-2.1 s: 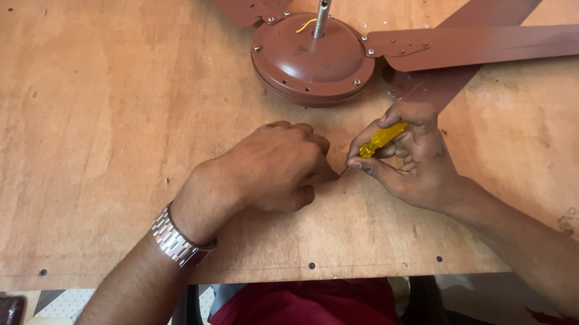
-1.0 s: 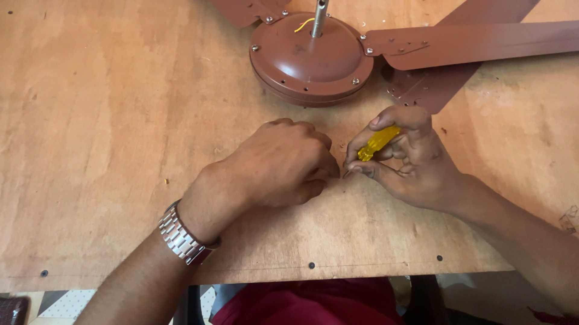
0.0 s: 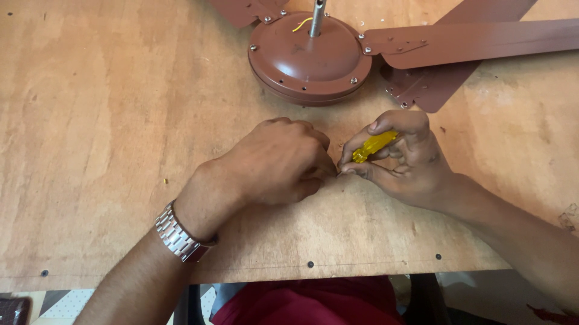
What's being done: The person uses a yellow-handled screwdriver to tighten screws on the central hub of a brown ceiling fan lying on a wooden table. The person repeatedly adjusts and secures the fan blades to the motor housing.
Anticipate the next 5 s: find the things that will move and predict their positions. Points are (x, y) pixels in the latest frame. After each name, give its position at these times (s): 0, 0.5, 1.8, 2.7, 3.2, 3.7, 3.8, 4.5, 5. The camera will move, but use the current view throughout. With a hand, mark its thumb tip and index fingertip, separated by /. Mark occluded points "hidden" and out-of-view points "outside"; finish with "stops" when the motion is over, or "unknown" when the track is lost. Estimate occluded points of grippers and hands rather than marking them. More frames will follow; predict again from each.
yellow-handled screwdriver: (369, 149) (373, 147) (369, 147) (372, 132) (370, 132) stops
left hand: (315, 184)/(326, 184) (315, 184)/(325, 182) (310, 181)/(309, 181) (308, 179)/(316, 178) (307, 181)/(299, 178) (309, 180)/(316, 177) (309, 181)/(314, 178) (309, 182)/(309, 180) (309, 181)/(304, 180)
right hand: (351, 169)/(375, 133) (354, 163)/(379, 131) (356, 163)/(377, 131) (358, 155)/(371, 95) (358, 155)/(369, 94) stops

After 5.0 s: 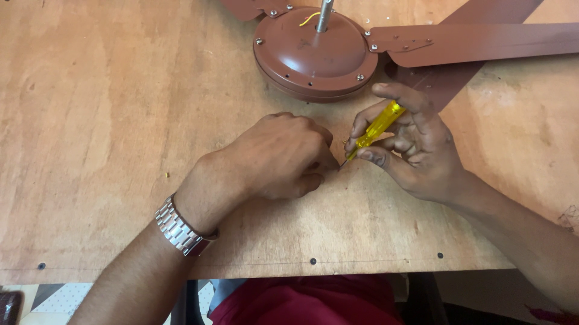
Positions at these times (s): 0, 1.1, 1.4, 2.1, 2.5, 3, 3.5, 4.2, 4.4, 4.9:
left hand: (313, 178)/(307, 176) (313, 178)/(302, 177) (315, 169)/(322, 167) (471, 123)/(428, 133) (459, 119)/(425, 143) (446, 122)/(426, 141) (450, 118)/(425, 137) (447, 120)/(430, 135) (446, 118)/(429, 134) (433, 123)/(428, 116)
right hand: (362, 155)/(376, 91) (360, 155)/(371, 91) (361, 156)/(367, 110) (366, 163)/(356, 146) (372, 163)/(365, 155) (365, 167)/(362, 160) (366, 165)/(365, 155) (356, 170)/(347, 145) (356, 171)/(345, 149) (355, 168)/(348, 141)

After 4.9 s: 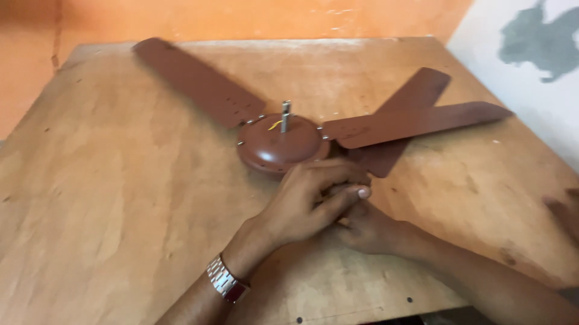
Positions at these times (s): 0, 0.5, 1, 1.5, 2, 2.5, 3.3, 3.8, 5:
yellow-handled screwdriver: hidden (346, 194) (355, 189) (354, 194) (334, 199) (331, 201) (329, 200) (329, 201) (323, 199)
left hand: (358, 190)/(357, 185) (308, 211)/(315, 202) (311, 231)/(312, 224) (302, 229)/(308, 223) (295, 227)/(300, 226) (289, 224)/(293, 221) (290, 224)/(290, 220) (291, 224)/(291, 221) (292, 226)/(295, 221)
right hand: (325, 229)/(315, 206) (338, 213)/(349, 168) (341, 206)/(362, 163) (340, 210)/(362, 168) (328, 216)/(331, 178) (329, 221)/(327, 175) (325, 217)/(327, 172) (326, 218)/(326, 174) (326, 210)/(321, 180)

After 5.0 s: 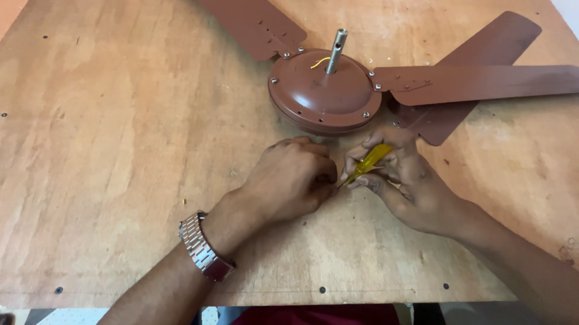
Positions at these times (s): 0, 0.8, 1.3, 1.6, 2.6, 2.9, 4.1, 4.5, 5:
yellow-handled screwdriver: (366, 165) (470, 107) (451, 113) (423, 110) (408, 114) (402, 119) (402, 118) (399, 115) (408, 114)
brown ceiling fan with two attached blades: (324, 89) (326, 116) (328, 175) (326, 182) (324, 185) (323, 186) (327, 181) (326, 183) (330, 187)
left hand: (323, 191)/(326, 186) (361, 94)/(358, 76) (361, 152)/(370, 138) (360, 161)/(368, 147) (361, 156)/(362, 146) (359, 154)/(363, 147) (357, 148)/(357, 141) (353, 150)/(353, 143) (356, 158)/(349, 152)
right hand: (365, 178)/(369, 143) (465, 124)/(461, 106) (451, 126)/(455, 95) (421, 124)/(437, 73) (410, 122)/(416, 85) (405, 126)/(398, 99) (401, 107)/(430, 111) (395, 119)/(409, 115) (398, 132)/(419, 123)

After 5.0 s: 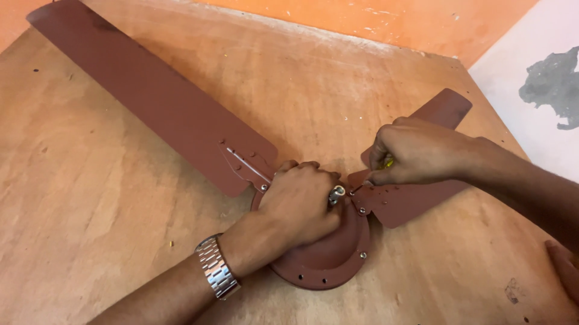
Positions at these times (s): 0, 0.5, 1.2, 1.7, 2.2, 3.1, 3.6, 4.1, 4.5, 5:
yellow-handled screwdriver: (382, 168) (384, 176) (392, 165) (387, 160) (399, 166) (394, 172) (388, 162) (374, 171) (381, 161) (388, 162)
left hand: (339, 204)/(331, 198) (335, 204)/(330, 202) (367, 202)/(352, 144) (393, 165)/(414, 149) (394, 169)/(416, 160) (389, 173)/(421, 165) (387, 168)/(410, 150) (389, 164)/(396, 145) (410, 167)/(432, 134) (405, 165)/(423, 146)
right hand: (373, 182)/(390, 176) (373, 189)/(383, 181) (377, 181)/(370, 165) (383, 178)/(372, 163) (387, 185)/(381, 170) (386, 190)/(376, 180) (373, 186)/(369, 171) (377, 187)/(362, 176) (372, 185)/(365, 176) (376, 184)/(368, 171)

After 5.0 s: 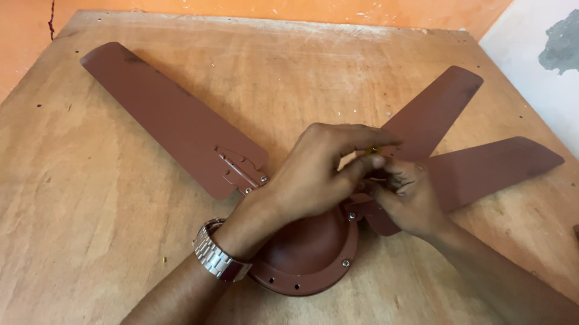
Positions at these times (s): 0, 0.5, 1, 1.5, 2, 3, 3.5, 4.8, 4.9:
left hand: (380, 161)/(397, 138) (386, 167)/(401, 134) (384, 168)/(401, 133) (381, 166)/(399, 142) (372, 165)/(401, 138) (381, 174)/(385, 143) (368, 170)/(383, 137) (370, 169)/(392, 130) (378, 174)/(384, 141)
right hand: (366, 181)/(357, 168) (366, 185)/(357, 173) (364, 184)/(356, 164) (363, 187)/(356, 179) (360, 188)/(355, 182) (358, 191)/(352, 175) (360, 189)/(352, 180) (362, 190)/(356, 177) (363, 191)/(356, 173)

